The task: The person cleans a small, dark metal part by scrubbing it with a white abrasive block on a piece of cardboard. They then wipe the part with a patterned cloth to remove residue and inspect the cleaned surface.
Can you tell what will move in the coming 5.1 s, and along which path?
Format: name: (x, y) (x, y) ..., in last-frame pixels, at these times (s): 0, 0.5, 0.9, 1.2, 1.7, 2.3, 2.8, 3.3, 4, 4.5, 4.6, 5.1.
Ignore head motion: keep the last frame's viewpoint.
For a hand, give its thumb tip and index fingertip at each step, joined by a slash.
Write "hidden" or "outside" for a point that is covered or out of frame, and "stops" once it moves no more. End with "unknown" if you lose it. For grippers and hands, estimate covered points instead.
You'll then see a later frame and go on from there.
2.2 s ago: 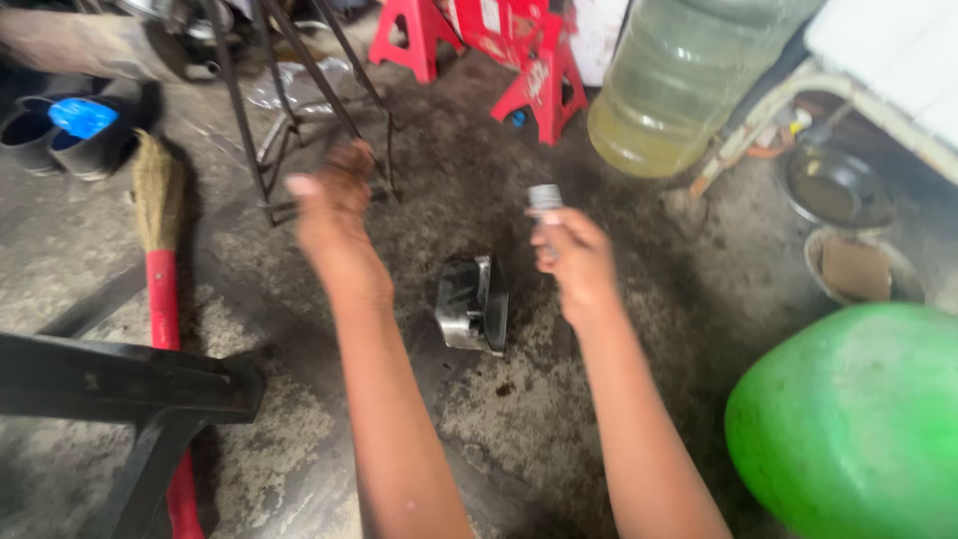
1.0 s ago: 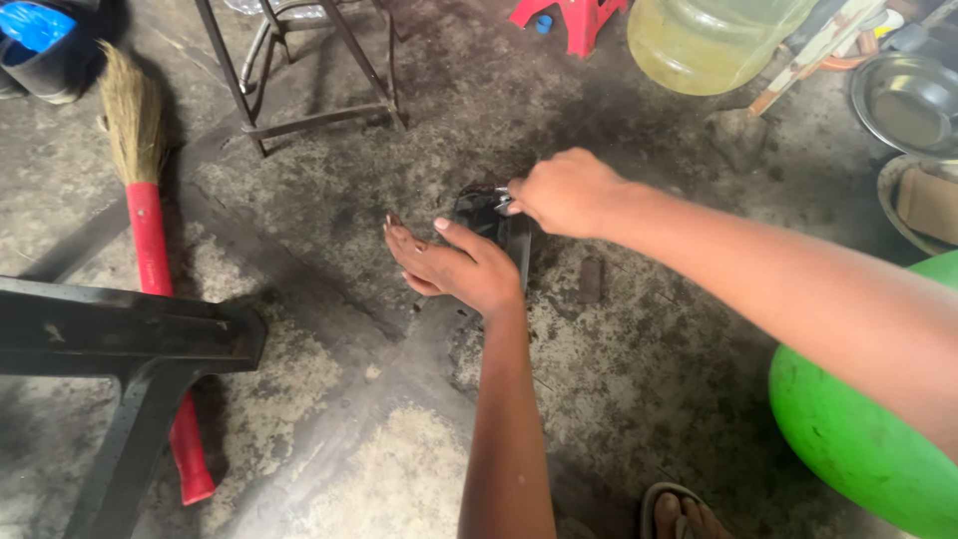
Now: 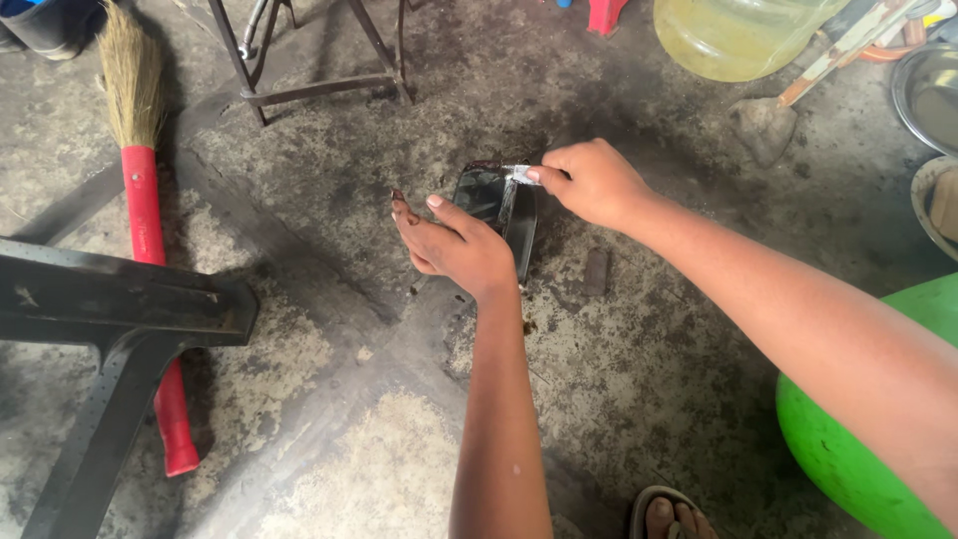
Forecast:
dark metal engine cover: (498, 213) (488, 210) (486, 206) (487, 222) (480, 270) (373, 267) (356, 271) (398, 256) (440, 253) stops
small silvery scraper blade: (525, 175) (515, 177) (522, 211) (565, 133) (550, 203) (479, 229) (531, 189) (527, 184) (506, 192) (518, 189) (507, 191) (459, 205)
left hand: (434, 199)/(397, 198) (438, 197)/(403, 201) (443, 194)/(399, 208) (434, 224)/(391, 237) (384, 324)/(353, 334) (315, 321)/(316, 308) (299, 310)/(297, 309) (364, 281)/(323, 265) (425, 273)/(368, 225) (411, 277)/(359, 227) stops
right hand: (531, 175)/(548, 187) (522, 181)/(539, 196) (526, 206)/(544, 224) (573, 124)/(575, 158) (555, 198)/(547, 207) (488, 224)/(480, 234) (539, 182)/(528, 195) (531, 184)/(522, 196) (512, 186)/(520, 205) (525, 184)/(528, 201) (522, 196)/(519, 212) (471, 203)/(476, 221)

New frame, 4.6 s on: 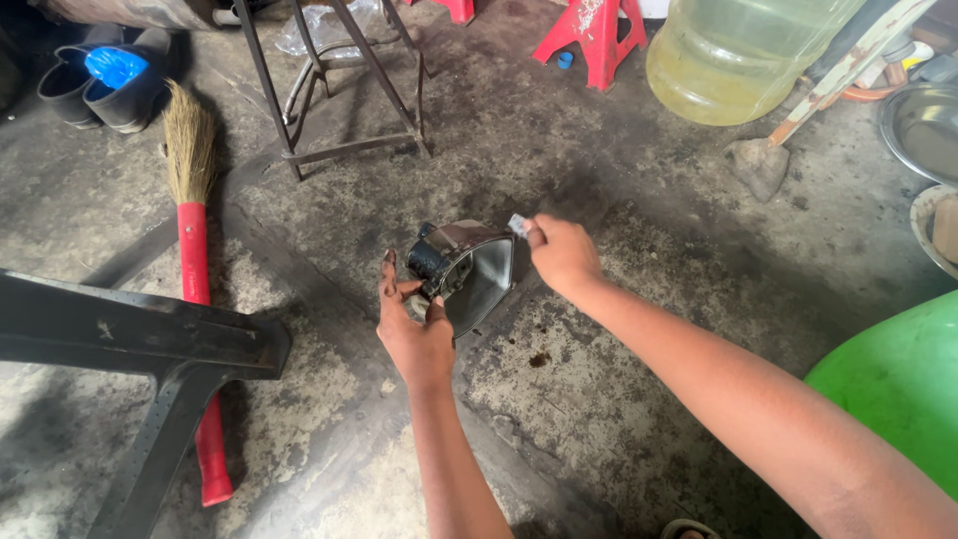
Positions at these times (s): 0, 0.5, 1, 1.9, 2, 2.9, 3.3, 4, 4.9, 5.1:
dark metal engine cover: (463, 275) (459, 277) (461, 273) (456, 273) (456, 270) (459, 260) (465, 269) (474, 259) stops
small silvery scraper blade: (521, 226) (478, 238) (499, 235) (476, 231) (461, 234) (456, 234) (473, 226) (485, 210) (495, 188) (467, 237)
left hand: (438, 303)/(392, 255) (442, 300)/(393, 259) (437, 303)/(387, 267) (432, 288)/(397, 256) (434, 287)/(404, 263) (458, 278)/(402, 235) (459, 279)/(416, 242) (471, 279)/(414, 230) stops
right hand: (534, 229)/(533, 244) (489, 236)/(494, 252) (515, 243)/(510, 252) (487, 235)/(481, 244) (472, 231)/(475, 241) (467, 232)/(474, 249) (482, 222)/(499, 240) (494, 206)/(509, 222) (503, 185)/(514, 209) (472, 232)/(493, 256)

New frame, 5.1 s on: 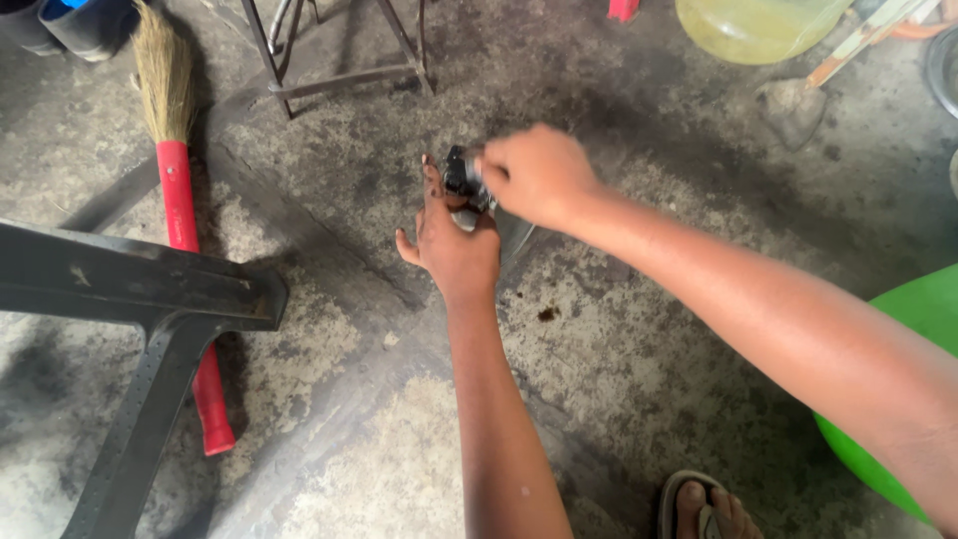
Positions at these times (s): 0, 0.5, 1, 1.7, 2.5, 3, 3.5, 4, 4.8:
dark metal engine cover: (488, 198) (485, 191) (486, 191) (490, 194) (478, 204) (483, 210) (471, 194) (486, 207) (470, 242)
small silvery scraper blade: (477, 171) (489, 132) (487, 171) (489, 174) (477, 182) (485, 168) (472, 176) (530, 116) (666, 60)
stained cardboard sheet: hidden hidden hidden hidden (438, 76) (438, 76) (438, 76) (438, 76) (428, 7)
left hand: (487, 216)/(424, 157) (485, 215)/(421, 159) (489, 213)/(425, 158) (488, 211)/(427, 161) (477, 217)/(419, 178) (476, 225)/(418, 185) (473, 212)/(428, 174) (473, 223)/(422, 194) (466, 227)/(417, 162)
right hand: (483, 165)/(505, 193) (497, 138)/(513, 164) (498, 165)/(512, 178) (495, 173)/(508, 180) (481, 181)/(499, 193) (488, 163)/(504, 181) (477, 175)/(496, 183) (537, 120)/(550, 138) (676, 56)/(658, 76)

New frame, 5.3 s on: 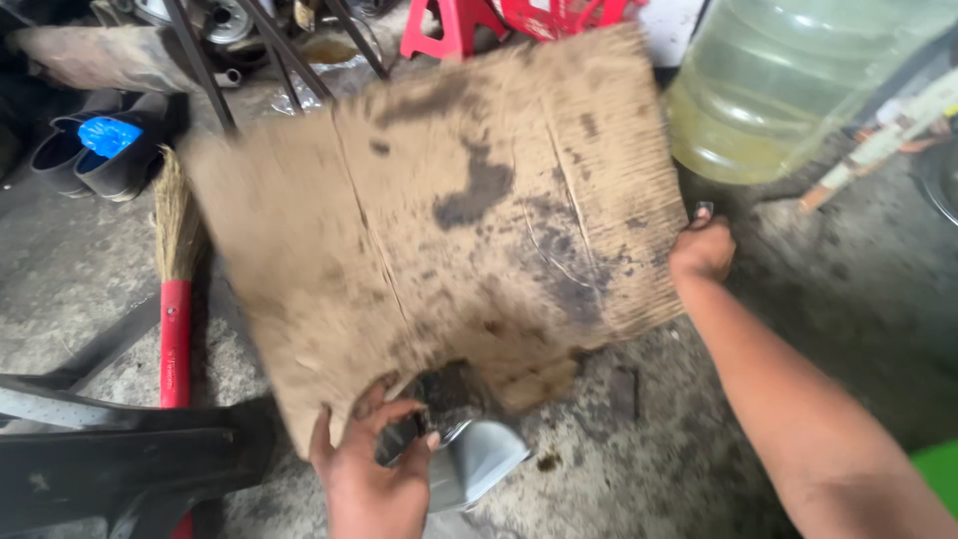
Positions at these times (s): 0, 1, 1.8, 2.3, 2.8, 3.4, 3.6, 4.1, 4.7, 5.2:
dark metal engine cover: (457, 437) (478, 411) (465, 424) (473, 414) (436, 408) (461, 399) (471, 410) (504, 409) (507, 404) (514, 396)
small silvery scraper blade: (702, 213) (555, 253) (705, 302) (634, 398) (563, 401) (725, 399) (784, 398) (943, 396) (656, 362) (642, 386)
stained cardboard sheet: (449, 247) (504, 462) (497, 461) (474, 505) (447, 482) (489, 452) (483, 459) (510, 470) stops
dark sandpaper piece: (624, 394) (624, 394) (624, 394) (624, 394) (624, 394) (709, 397) (747, 398) (873, 402) (629, 372) (629, 372)
left hand: (433, 435)/(411, 400) (458, 388)/(429, 350) (431, 398)/(354, 358) (440, 402)/(362, 363) (421, 384)/(349, 354) (467, 367)/(404, 320) (487, 382)/(453, 317) (493, 389)/(464, 316) (480, 406)/(413, 364) (500, 405)/(451, 376)
right hand: (703, 210)/(704, 228) (579, 271)/(571, 270) (709, 296)/(699, 308) (640, 392)/(627, 374) (570, 403)/(554, 407) (678, 378)/(652, 362) (652, 397)/(654, 383) (895, 374)/(943, 365) (662, 352)/(652, 357) (656, 377)/(631, 378)

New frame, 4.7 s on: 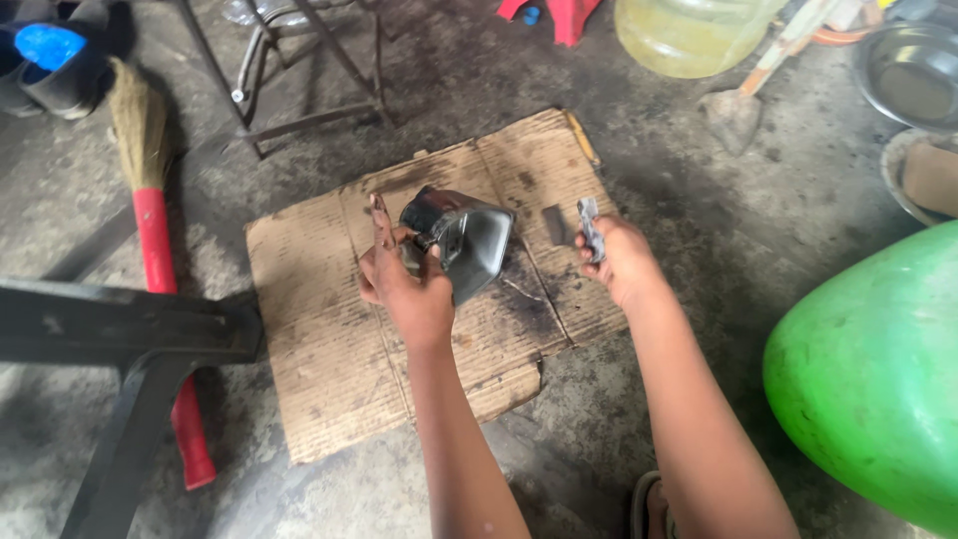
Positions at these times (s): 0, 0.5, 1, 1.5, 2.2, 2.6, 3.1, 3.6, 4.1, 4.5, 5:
dark metal engine cover: (458, 247) (464, 242) (461, 247) (459, 244) (453, 246) (452, 238) (457, 233) (452, 239) (437, 239) (417, 259) (417, 259)
small silvery scraper blade: (590, 228) (575, 243) (576, 229) (653, 266) (672, 277) (659, 280) (652, 265) (604, 254) (552, 243) (547, 238) (565, 231)
left hand: (436, 253)/(377, 209) (453, 252)/(410, 222) (446, 257)/(414, 231) (443, 256)/(407, 230) (425, 252)/(400, 237) (428, 244)/(405, 234) (434, 238)/(413, 227) (432, 243)/(412, 233) (405, 250)/(376, 236) (359, 277)/(306, 273) (525, 252)/(514, 228)
right hand: (594, 218)/(587, 223) (586, 235)/(566, 236) (574, 226)/(567, 232) (661, 275)/(658, 264) (676, 277)/(679, 274) (663, 277)/(664, 280) (661, 275)/(660, 277) (620, 310)/(622, 307) (557, 256)/(562, 255) (549, 245)/(554, 247) (569, 240)/(572, 239)

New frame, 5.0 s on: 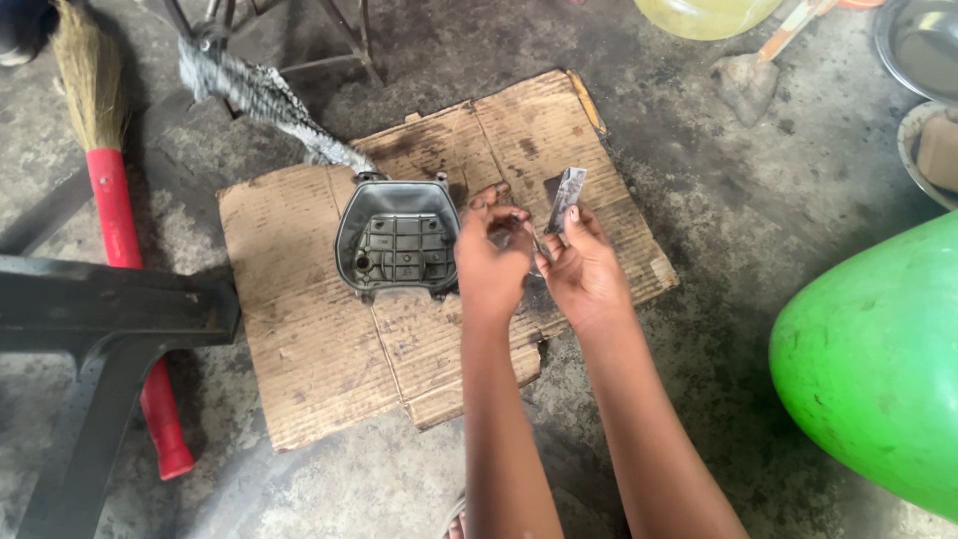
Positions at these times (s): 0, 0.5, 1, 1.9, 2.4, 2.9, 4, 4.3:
small silvery scraper blade: (566, 201) (552, 196) (554, 205) (574, 226) (588, 222) (554, 249) (496, 219) (495, 210)
left hand: (522, 225)/(509, 199) (536, 229)/(504, 182) (533, 238)/(497, 173) (560, 267)/(529, 182) (571, 269)/(553, 169) (538, 291)/(511, 205) (488, 256)/(449, 187) (487, 250)/(437, 183)
right hand: (571, 211)/(572, 209) (562, 208)/(556, 204) (563, 204)/(563, 190) (572, 220)/(562, 205) (593, 211)/(583, 202) (599, 219)/(601, 200) (550, 216)/(540, 225) (532, 225)/(519, 224)

